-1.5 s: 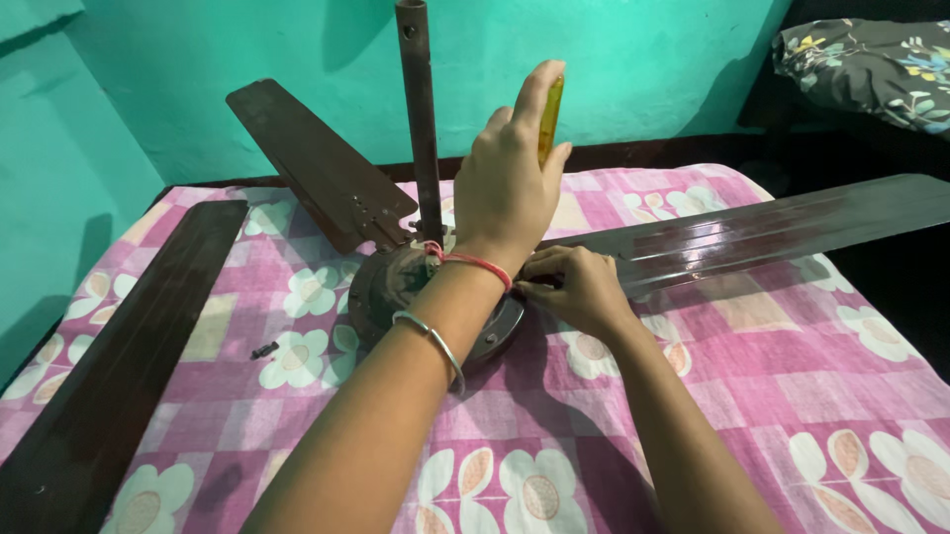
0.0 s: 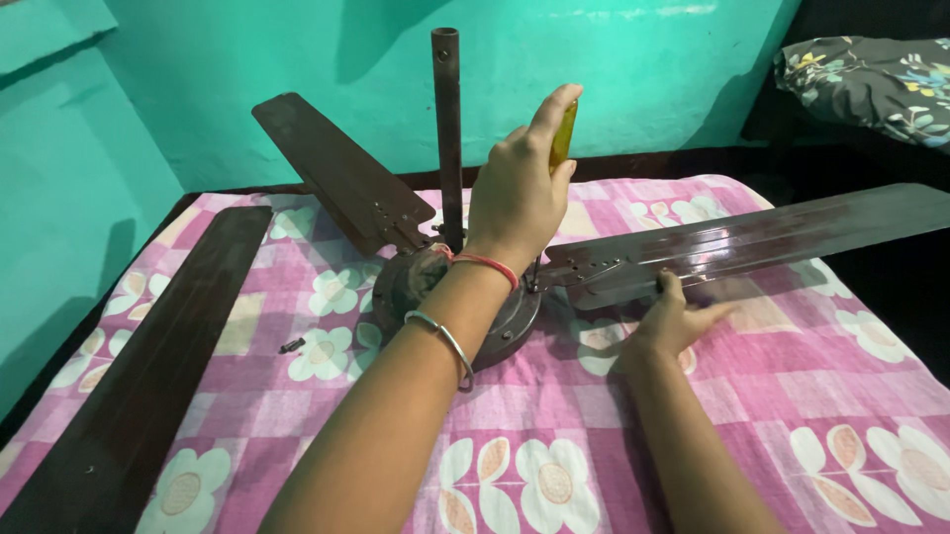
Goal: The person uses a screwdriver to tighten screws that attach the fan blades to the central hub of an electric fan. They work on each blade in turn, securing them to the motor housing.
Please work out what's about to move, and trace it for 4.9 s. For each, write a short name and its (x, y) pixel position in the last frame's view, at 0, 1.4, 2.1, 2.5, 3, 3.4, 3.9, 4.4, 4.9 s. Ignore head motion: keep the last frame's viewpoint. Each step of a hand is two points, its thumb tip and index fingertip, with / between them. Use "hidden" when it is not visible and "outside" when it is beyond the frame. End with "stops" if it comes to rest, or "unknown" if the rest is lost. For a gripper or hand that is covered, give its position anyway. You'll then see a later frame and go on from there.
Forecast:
yellow-handled screwdriver: (558, 157) (560, 146) (567, 144) (568, 143) (562, 146) (558, 148) (564, 147) (571, 143) (569, 125)
right hand: (668, 271)/(736, 292) (571, 276)/(568, 267) stops

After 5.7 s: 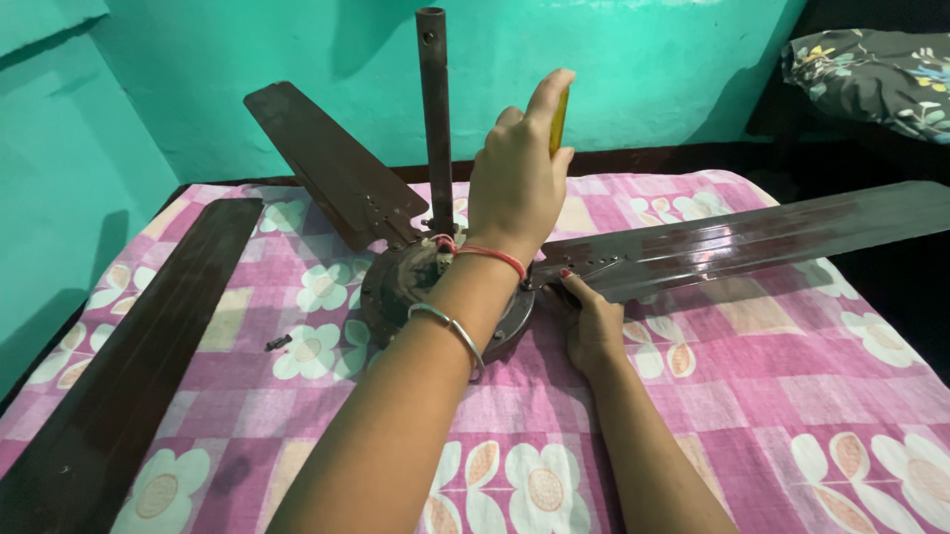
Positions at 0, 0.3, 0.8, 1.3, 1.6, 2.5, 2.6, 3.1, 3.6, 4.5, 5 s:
yellow-handled screwdriver: (555, 142) (545, 154) (566, 132) (567, 139) (541, 156) (541, 188) (533, 190) (524, 189) (538, 189) stops
left hand: (570, 149)/(565, 67) (565, 147)/(547, 64) (569, 150)/(564, 67) (572, 165)/(559, 67) (557, 180)/(519, 112) (467, 272)/(444, 247) stops
right hand: (567, 274)/(567, 265) (567, 273)/(565, 265) (622, 263)/(647, 262) (617, 138)/(665, 78) (541, 97)/(535, 56) (543, 139)/(549, 79) (535, 139)/(537, 80) (514, 143)/(515, 85) (538, 140)/(542, 86) (524, 146)/(524, 80) (535, 140)/(535, 80)

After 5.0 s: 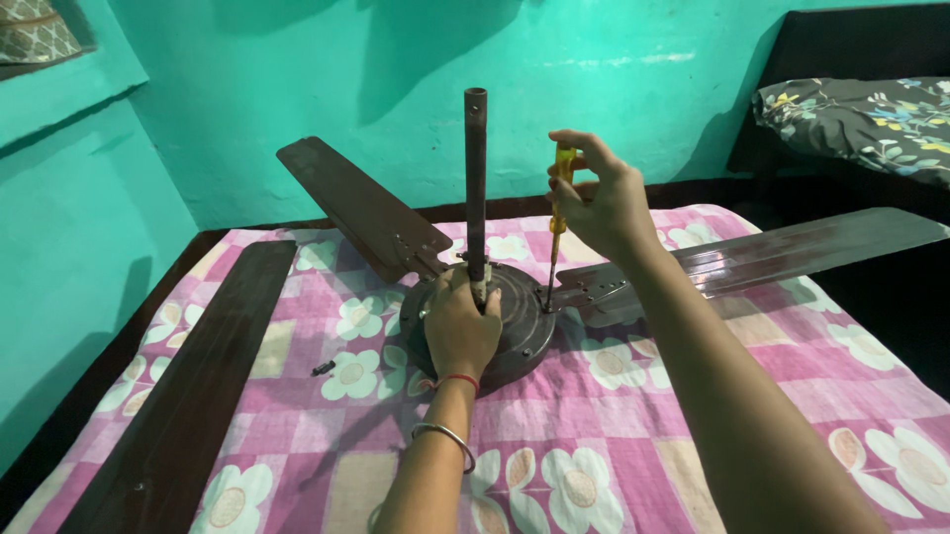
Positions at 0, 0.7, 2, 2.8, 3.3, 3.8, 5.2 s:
right hand: (554, 184)/(553, 138) (553, 193)/(555, 139) (549, 198)/(540, 140) stops

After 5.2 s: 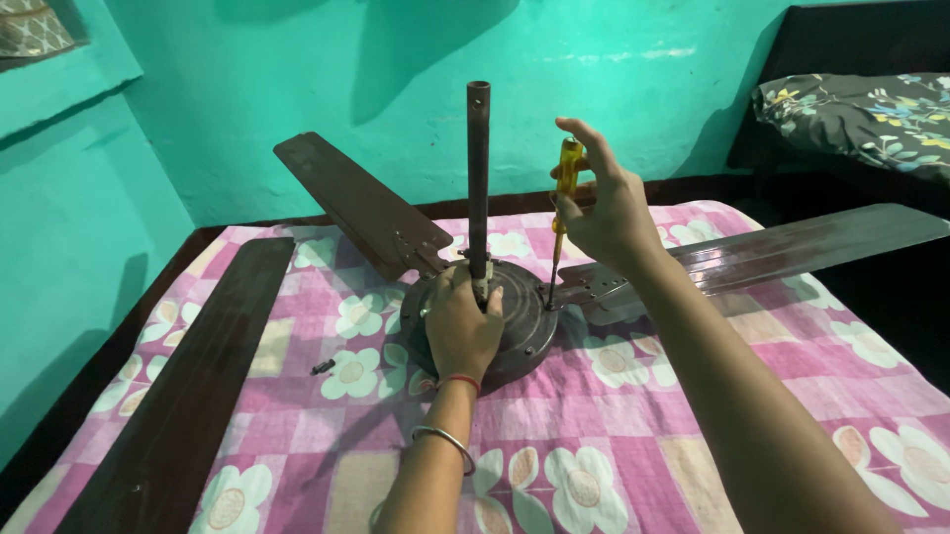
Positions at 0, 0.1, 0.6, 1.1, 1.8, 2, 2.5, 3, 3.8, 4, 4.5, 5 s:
right hand: (557, 201)/(558, 130) (554, 198)/(554, 134) (555, 205)/(551, 140) (545, 203)/(540, 142) (556, 200)/(560, 139) (554, 204)/(551, 142) (553, 206)/(540, 141) (561, 205)/(558, 135) (561, 211)/(571, 145) (565, 210)/(567, 142) (552, 213)/(559, 141) (548, 211)/(547, 138)

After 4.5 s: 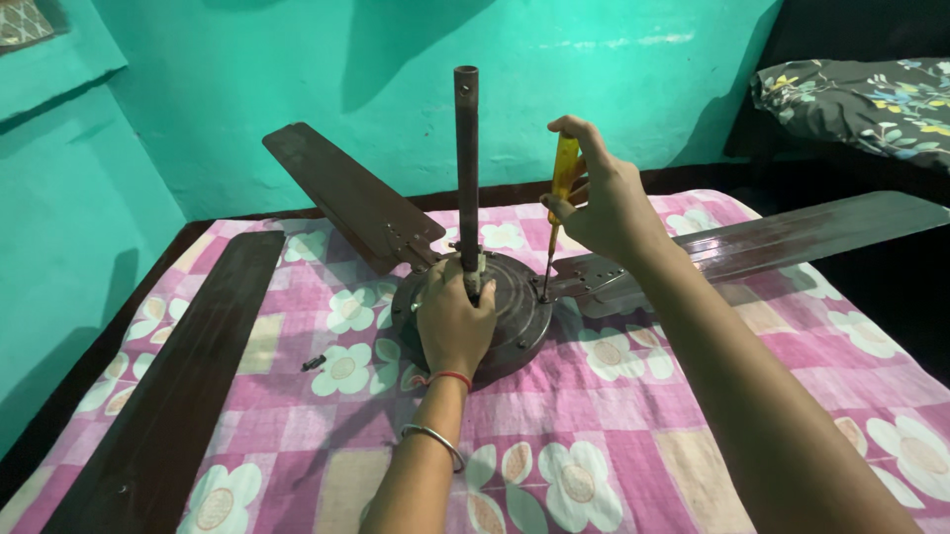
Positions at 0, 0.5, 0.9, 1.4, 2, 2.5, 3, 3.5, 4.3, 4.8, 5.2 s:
yellow-handled screwdriver: (555, 214) (545, 215) (566, 217) (560, 220) (563, 221) (562, 222) (588, 231) (549, 354) (562, 384) stops
left hand: (491, 283)/(470, 263) (489, 282)/(470, 263) (491, 283)/(472, 262) (490, 282)/(469, 260) (490, 282)/(469, 261) (492, 283)/(471, 262) (489, 284)/(467, 262) (493, 281)/(468, 263) (494, 281)/(469, 262) (497, 286)/(467, 259) (487, 301)/(453, 252)
right hand: (546, 202)/(553, 127) (542, 200)/(541, 124) (575, 196)/(586, 120) (571, 198)/(576, 124) (568, 201)/(575, 128) (569, 194)/(574, 122) (608, 207)/(646, 127) (575, 363)/(535, 331) (553, 296)/(554, 281) (551, 295)/(555, 288) (544, 300)/(550, 294)

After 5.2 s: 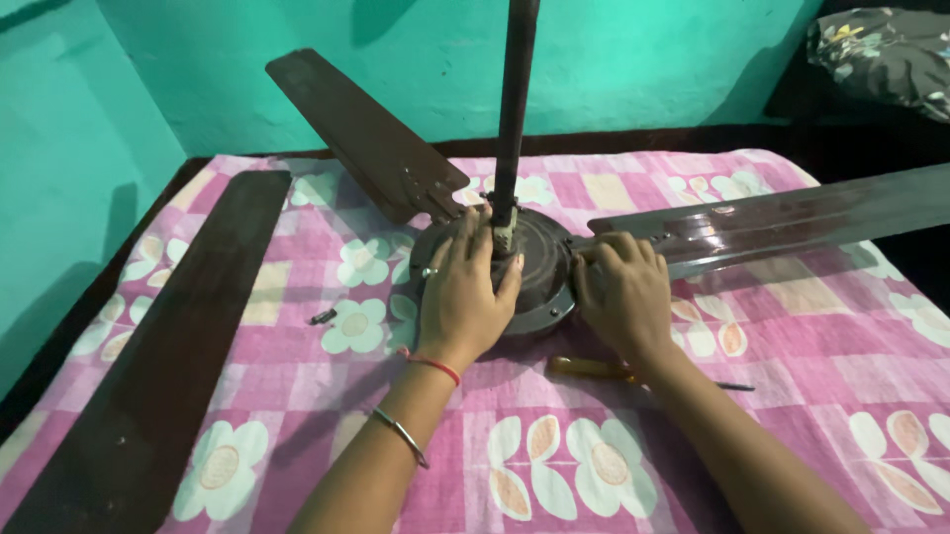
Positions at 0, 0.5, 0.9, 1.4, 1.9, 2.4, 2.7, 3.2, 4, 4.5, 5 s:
left hand: (518, 260)/(484, 203) (477, 265)/(465, 232) (471, 263)/(460, 243) (489, 265)/(463, 245) (490, 276)/(473, 234) (509, 282)/(471, 243) (499, 264)/(465, 250) (459, 248)/(421, 237) (488, 284)/(433, 289) (490, 304)/(426, 235) (502, 294)/(426, 237)
right hand: (579, 262)/(587, 255) (526, 304)/(554, 230) (541, 295)/(547, 234) (567, 265)/(561, 212) (504, 276)/(541, 222) (525, 270)/(522, 225) (533, 259)/(530, 219) (494, 269)/(535, 225) (515, 266)/(550, 207) (497, 283)/(528, 214) (514, 274)/(543, 203)

